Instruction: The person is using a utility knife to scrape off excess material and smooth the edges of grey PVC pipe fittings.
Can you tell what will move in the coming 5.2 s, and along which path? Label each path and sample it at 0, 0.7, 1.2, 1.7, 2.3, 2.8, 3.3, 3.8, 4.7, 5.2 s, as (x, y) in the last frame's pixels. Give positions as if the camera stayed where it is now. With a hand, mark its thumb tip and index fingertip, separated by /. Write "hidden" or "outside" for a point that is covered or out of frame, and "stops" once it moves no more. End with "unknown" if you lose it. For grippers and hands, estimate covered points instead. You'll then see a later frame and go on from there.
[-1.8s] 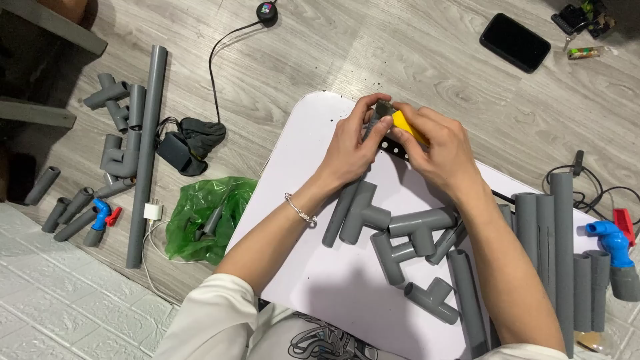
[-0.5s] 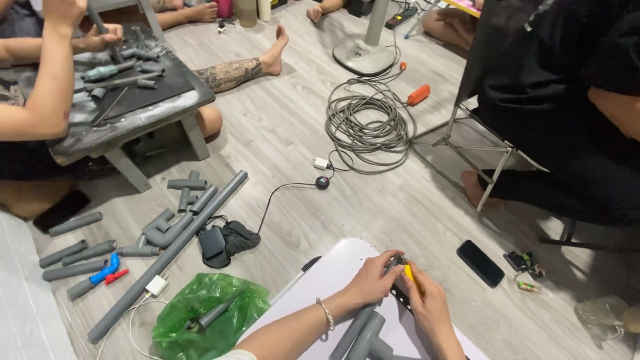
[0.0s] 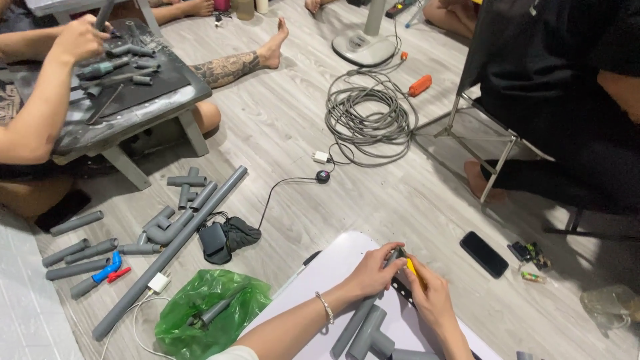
yellow utility knife: (411, 267) (405, 269) (406, 276) (408, 278) (407, 279) (408, 281) (405, 279) (405, 280) (421, 279) (407, 282)
left hand: (402, 264)/(404, 249) (396, 261)/(396, 249) (396, 268)/(400, 256) (399, 269)/(401, 261) (402, 276)/(403, 260) (401, 277)/(398, 266) (400, 273)/(399, 269) (399, 273)/(399, 274) (401, 276)/(404, 272) (402, 282)/(400, 267)
right hand: (409, 274)/(408, 259) (399, 273)/(402, 259) (399, 280)/(402, 262) (402, 281)/(405, 262) (401, 282)/(404, 264) (401, 284)/(404, 265) (400, 282)/(404, 263) (398, 283)/(402, 264) (414, 277)/(418, 262) (400, 283)/(406, 266)

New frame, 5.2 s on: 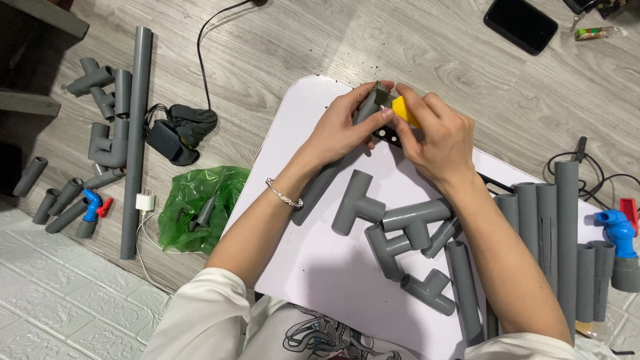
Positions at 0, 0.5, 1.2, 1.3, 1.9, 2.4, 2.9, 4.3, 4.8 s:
left hand: (391, 115)/(391, 88) (389, 113)/(390, 90) (389, 106)/(391, 97) (388, 106)/(391, 99) (387, 104)/(385, 107) (387, 105)/(382, 114) (387, 105)/(377, 122) (387, 104)/(376, 125) (388, 106)/(374, 127)
right hand: (392, 114)/(397, 85) (390, 114)/(393, 88) (401, 108)/(390, 111) (400, 108)/(390, 108) (400, 107)/(391, 100) stops

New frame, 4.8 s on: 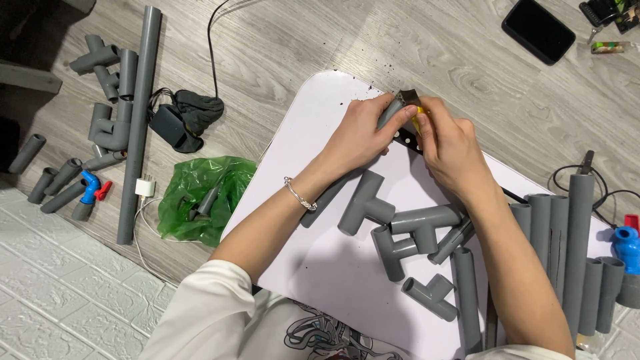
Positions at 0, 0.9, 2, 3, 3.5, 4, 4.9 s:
right hand: (418, 113)/(410, 107) (419, 114)/(411, 112) (421, 117)/(408, 116) (421, 114)/(411, 109) (419, 116)/(410, 111) (419, 121)/(410, 113) (426, 119)/(413, 124)

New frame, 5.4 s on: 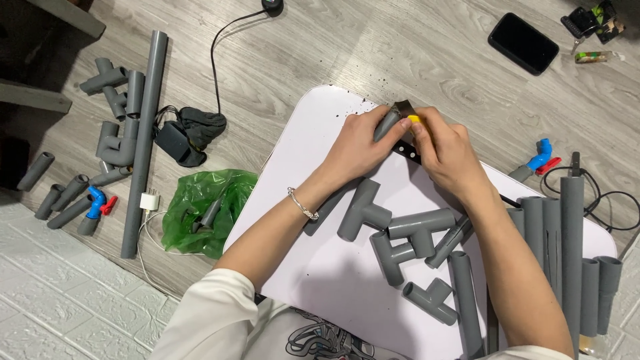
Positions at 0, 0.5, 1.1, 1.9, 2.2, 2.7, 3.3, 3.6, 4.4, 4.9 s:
left hand: (406, 121)/(392, 135) (405, 123)/(395, 130) (407, 124)/(395, 131) (406, 121)/(391, 137) (405, 120)/(390, 137) (409, 122)/(396, 129) (383, 118)/(397, 116) (397, 124)/(396, 108) (400, 125)/(397, 109) (395, 114)/(397, 108)
right hand: (414, 124)/(406, 121) (414, 125)/(407, 119) (412, 127)/(404, 122) (410, 128)/(404, 123) (412, 123)/(406, 119) (414, 125)/(404, 125) (405, 128)/(410, 104) (407, 126)/(411, 104) (410, 130)/(412, 109) (408, 126)/(410, 101)

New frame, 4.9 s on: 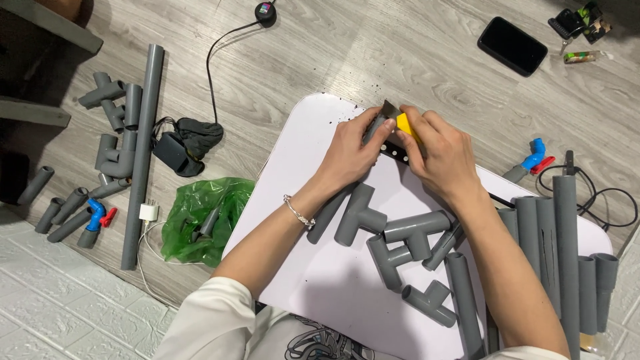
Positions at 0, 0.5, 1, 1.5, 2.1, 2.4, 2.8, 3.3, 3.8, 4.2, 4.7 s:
yellow utility knife: (405, 124) (403, 126) (402, 127) (402, 125) (403, 126) (403, 128) (406, 125) (403, 127) (405, 128) (406, 125) (418, 121)
left hand: (386, 121)/(388, 115) (391, 126)/(393, 116) (393, 128)/(392, 125) (391, 125)/(389, 131) (394, 125)/(388, 134) (398, 124)/(388, 133) (396, 122)/(386, 135) (397, 126)/(388, 137) (400, 125)/(388, 136) (399, 123)/(388, 136) (388, 122)/(392, 124)
right hand: (400, 132)/(401, 108) (396, 134)/(397, 109) (394, 137)/(396, 108) (396, 132)/(400, 102) (397, 133)/(398, 106) (396, 135)/(396, 110) (399, 132)/(400, 105) (396, 136)/(397, 106) (398, 136)/(398, 110) (399, 132)/(400, 105) (405, 125)/(412, 96)

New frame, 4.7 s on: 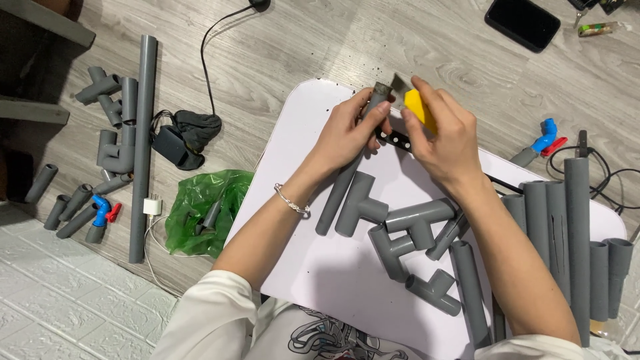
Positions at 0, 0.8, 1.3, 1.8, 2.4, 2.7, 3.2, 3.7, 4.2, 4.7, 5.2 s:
yellow utility knife: (416, 104) (401, 108) (399, 110) (402, 108) (399, 111) (400, 110) (402, 109) (402, 109) (401, 109) (423, 85) (408, 96)
left hand: (385, 106)/(389, 109) (394, 111)/(387, 109) (397, 110)/(387, 113) (397, 108)/(381, 121) (396, 111)/(382, 122) (394, 108)/(379, 126) (397, 109)/(383, 118) (399, 108)/(379, 124) (400, 108)/(378, 123) (392, 98)/(375, 106) (372, 92)/(375, 100)
right hand: (403, 109)/(410, 78) (395, 115)/(397, 91) (394, 118)/(397, 93) (396, 116)/(397, 89) (392, 119)/(395, 94) (391, 117)/(395, 91) (395, 116)/(396, 92) (394, 116)/(395, 91) (395, 117)/(396, 95) (413, 90)/(425, 71) (402, 106)/(404, 84)

